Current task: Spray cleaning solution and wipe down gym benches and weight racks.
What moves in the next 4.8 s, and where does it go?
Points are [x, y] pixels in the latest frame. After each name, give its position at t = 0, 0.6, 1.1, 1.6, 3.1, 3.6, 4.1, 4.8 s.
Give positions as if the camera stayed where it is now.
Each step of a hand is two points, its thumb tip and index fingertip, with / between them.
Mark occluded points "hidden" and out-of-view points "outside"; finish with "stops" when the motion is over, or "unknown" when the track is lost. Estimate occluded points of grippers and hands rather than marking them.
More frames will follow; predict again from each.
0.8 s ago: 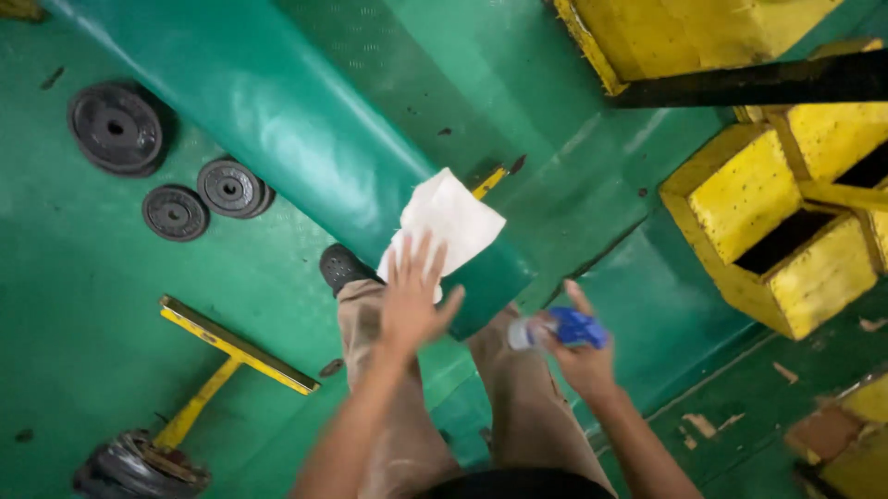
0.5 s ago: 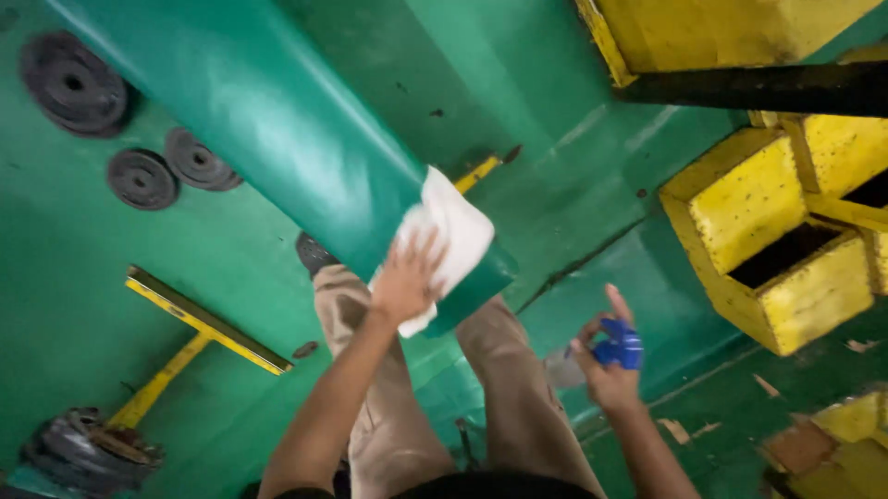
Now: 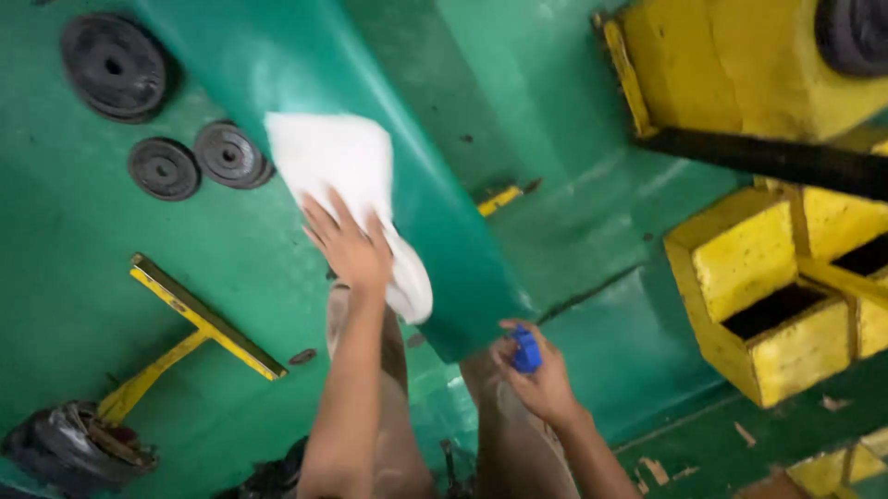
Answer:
white cleaning cloth: [347, 194] [247, 75] [242, 55] outside [281, 18] [316, 141] [354, 114] [154, 385]
spray bottle with blue nozzle: [523, 352] [377, 227] [343, 34] [392, 5] hidden hidden hidden outside
left hand: [373, 209]/[327, 186] [267, 72]/[203, 68] [257, 64]/[194, 60] outside [350, 44]/[277, 4] [249, 112]/[239, 130] [399, 161]/[382, 122] [114, 333]/outside
right hand: [493, 357]/[502, 323] [363, 210]/[387, 165] [312, 36]/outside outside unknown

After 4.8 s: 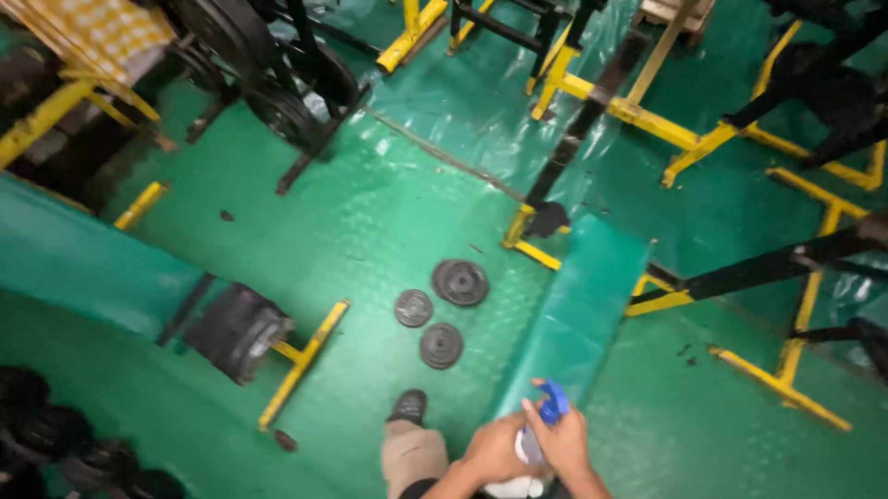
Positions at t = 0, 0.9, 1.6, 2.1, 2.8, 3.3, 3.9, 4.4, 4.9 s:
white cleaning cloth: [513, 484] [347, 391] [234, 310] [232, 195] [143, 137] [92, 75] [77, 35] outside outside
spray bottle with blue nozzle: [541, 423] [416, 337] [460, 264] [422, 190] [270, 98] [118, 30] [79, 4] outside outside
left hand: [543, 476]/[536, 421] [358, 368]/[353, 347] [212, 296]/[216, 302] [218, 185]/[208, 199] [120, 119]/[114, 111] [123, 51]/[119, 40] [87, 8]/[77, 10] outside outside
right hand: [526, 405]/[536, 386] [409, 338]/[416, 320] [455, 245]/[468, 231] [415, 180]/[424, 170] [260, 101]/[269, 91] [107, 39]/[111, 28] [108, 7]/outside outside outside

